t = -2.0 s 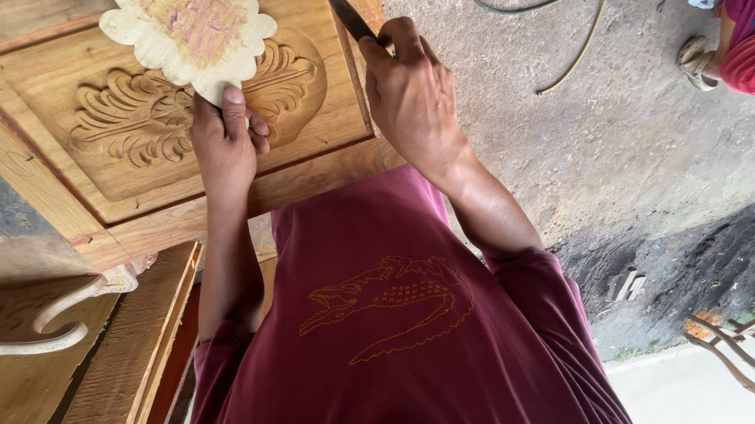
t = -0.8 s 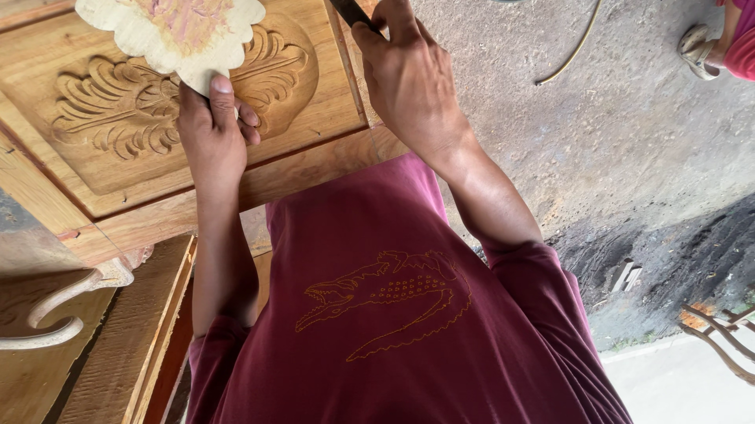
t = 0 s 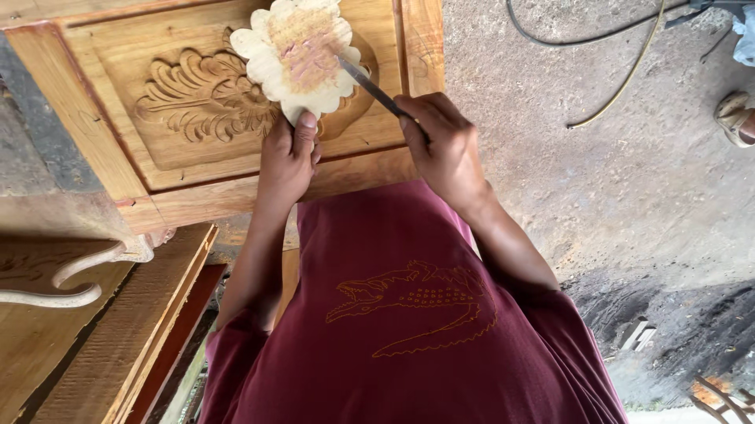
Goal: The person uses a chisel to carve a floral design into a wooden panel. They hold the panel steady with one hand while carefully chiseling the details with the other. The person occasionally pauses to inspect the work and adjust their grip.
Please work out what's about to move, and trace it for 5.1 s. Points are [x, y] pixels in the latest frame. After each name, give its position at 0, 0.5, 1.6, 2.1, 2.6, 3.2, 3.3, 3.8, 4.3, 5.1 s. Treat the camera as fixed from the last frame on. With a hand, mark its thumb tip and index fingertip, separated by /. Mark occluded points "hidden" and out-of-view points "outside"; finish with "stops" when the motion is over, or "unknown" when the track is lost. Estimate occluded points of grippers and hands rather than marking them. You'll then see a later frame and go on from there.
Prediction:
scalloped wooden palette with pink putty: [300, 54] [287, 48] stops
knife with dark handle: [373, 91] [423, 85] [414, 65] [412, 64] [425, 71] [416, 68] [415, 66] [409, 70] [422, 73] [422, 66]
left hand: [311, 115]/[315, 125] [299, 109]/[296, 94] [302, 106]/[305, 104] [301, 106]/[303, 103] [301, 108]/[302, 104] [299, 107]/[300, 101] [298, 107]/[300, 102] [299, 106]/[298, 103] [301, 103]/[302, 103] [298, 103]/[296, 97]
right hand: [405, 114]/[400, 97] [449, 113]/[450, 85] [432, 103]/[429, 64] [431, 106]/[427, 68] [449, 111]/[448, 72] [444, 110]/[436, 82] [440, 111]/[434, 80] [425, 130]/[420, 96] [444, 117]/[435, 93] [444, 113]/[433, 84]

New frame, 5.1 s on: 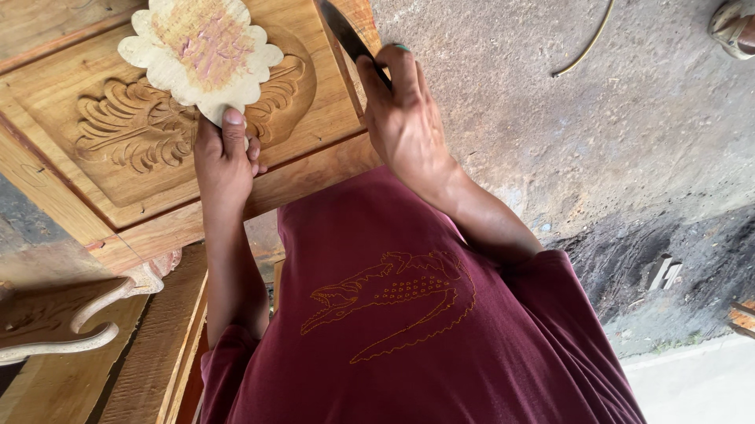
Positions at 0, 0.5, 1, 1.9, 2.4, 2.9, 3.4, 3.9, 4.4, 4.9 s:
scalloped wooden palette with pink putty: [202, 48] [203, 49] [205, 48] [200, 50] [253, 70] [242, 71] [205, 47] stops
knife with dark handle: [350, 41] [349, 40] [347, 27] [344, 42] [327, 96] [354, 71] [356, 69] [351, 68] [342, 54] [334, 39]
left hand: [231, 109]/[235, 101] [232, 109]/[238, 105] [233, 110]/[239, 105] [229, 109]/[235, 107] [262, 129]/[274, 131] [244, 134]/[246, 108] [224, 107]/[233, 105] [224, 108]/[233, 105] [222, 108]/[230, 102] [221, 109]/[226, 97]
right hand: [388, 87]/[366, 58] [384, 85]/[365, 58] [379, 72]/[362, 40] [382, 84]/[363, 62] [369, 111]/[360, 98] [394, 95]/[385, 93] [383, 119]/[373, 83] [382, 117]/[372, 71] [371, 107]/[361, 55] [364, 85]/[352, 34]

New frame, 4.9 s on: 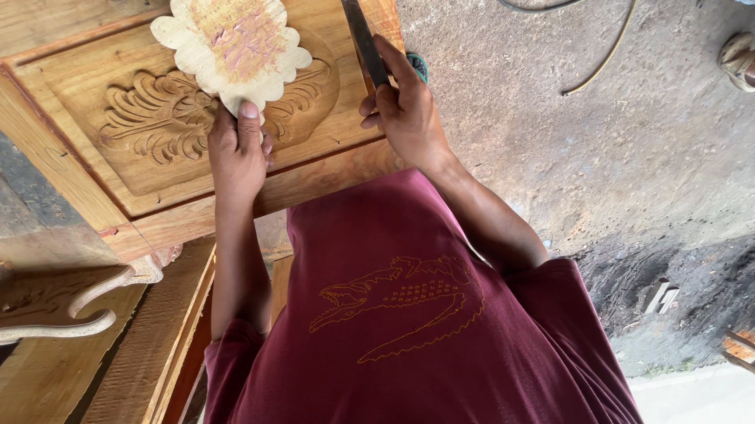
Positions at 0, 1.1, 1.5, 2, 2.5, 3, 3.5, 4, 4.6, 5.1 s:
knife with dark handle: [363, 42] [317, 85] [307, 74] [296, 74] [389, 77] [366, 55] [358, 53] [362, 56] stops
right hand: [388, 89]/[381, 39] [370, 110]/[348, 89] [353, 97]/[331, 79] [342, 98]/[321, 78] [420, 102]/[411, 97] [390, 99]/[384, 67] [381, 103]/[375, 66] [385, 104]/[376, 79] [393, 101]/[382, 74] [393, 103]/[384, 78]

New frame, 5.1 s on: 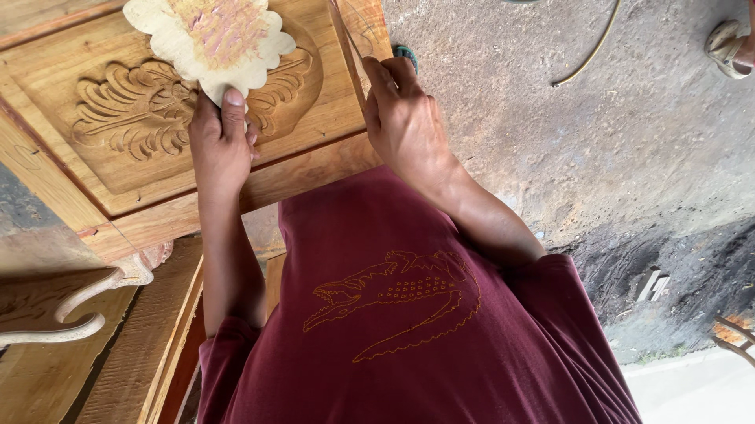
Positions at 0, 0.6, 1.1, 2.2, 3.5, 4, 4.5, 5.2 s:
scalloped wooden palette with pink putty: [212, 32] [211, 32] [212, 32] [214, 36] [212, 44] [214, 49] [225, 64] [217, 70]
knife with dark handle: [352, 41] [346, 36] [353, 33] [353, 38] [345, 45] [366, 30] [387, 44] [443, 20]
left hand: [235, 88]/[235, 83] [233, 87]/[233, 83] [235, 89]/[232, 80] [235, 90]/[233, 83] [232, 94]/[233, 84] [230, 98]/[235, 94] [229, 104]/[239, 106] [224, 115]/[228, 101]
right hand: [383, 90]/[373, 64] [376, 87]/[364, 61] [381, 79]/[370, 59] [383, 74]/[370, 63] [373, 90]/[366, 56] [404, 68]/[386, 32] [432, 36]/[410, 35] [465, 36]/[459, 20]

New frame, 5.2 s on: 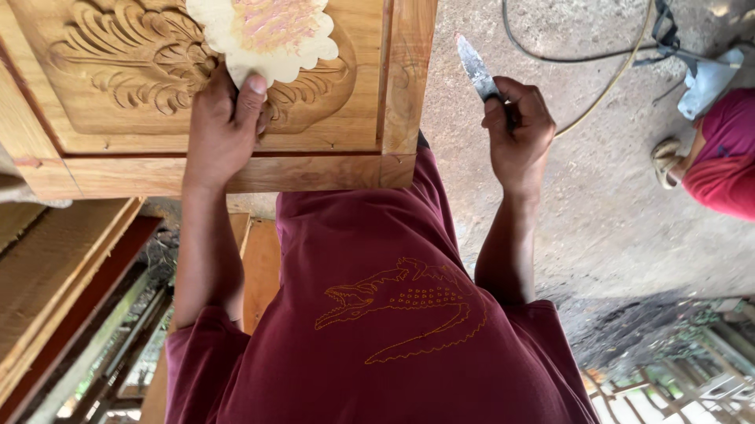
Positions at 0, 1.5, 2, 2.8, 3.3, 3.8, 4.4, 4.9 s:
scalloped wooden palette with pink putty: [265, 29] [331, 160] [333, 154] [330, 166] [317, 115] [328, 78] [336, 89] [337, 96]
knife with dark handle: [481, 79] [484, 48] [391, 157] [400, 136] [495, 66] [522, 52] [519, 23] [504, 17]
left hand: [257, 78]/[258, 62] [358, 198]/[363, 188] [352, 193]/[355, 196] [343, 210]/[351, 200] [327, 157]/[337, 148] [332, 106]/[332, 117] [326, 109]/[332, 123] [323, 103]/[329, 125]
right hand: [494, 101]/[496, 85] [507, 58]/[497, 35] [418, 158]/[399, 146] [424, 143]/[411, 129] [506, 79]/[499, 65] [532, 61]/[527, 47] [535, 32]/[533, 18] [519, 18]/[515, 1]

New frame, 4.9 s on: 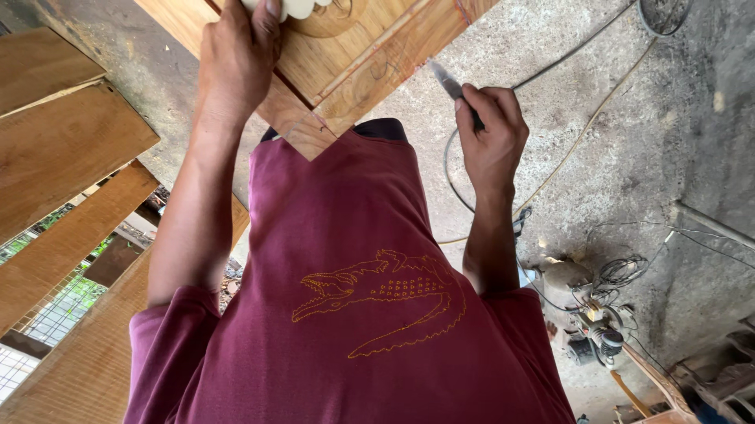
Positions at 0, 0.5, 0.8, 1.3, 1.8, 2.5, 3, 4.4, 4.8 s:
scalloped wooden palette with pink putty: [293, 6] outside [290, 12] [70, 162] [94, 202] [107, 183] [117, 185] [131, 180] [127, 181]
knife with dark handle: [453, 90] [441, 96] [494, 52] [203, 76] [174, 59] [166, 41] [164, 45] [202, 38] [208, 56]
left hand: outside/[261, 23] [276, 0]/[262, 18] [264, 29]/[238, 14] [40, 196]/[80, 190] [81, 227]/[113, 217] [93, 210]/[129, 198] [101, 211]/[135, 197] [115, 207]/[158, 205] [111, 209]/[154, 208]
right hand: [460, 100]/[467, 86] [451, 105]/[453, 86] [502, 58]/[500, 37] [221, 68]/[198, 68] [187, 50]/[167, 59] [180, 33]/[157, 42] [178, 38]/[155, 46] [209, 23]/[193, 37] [207, 34]/[195, 45]

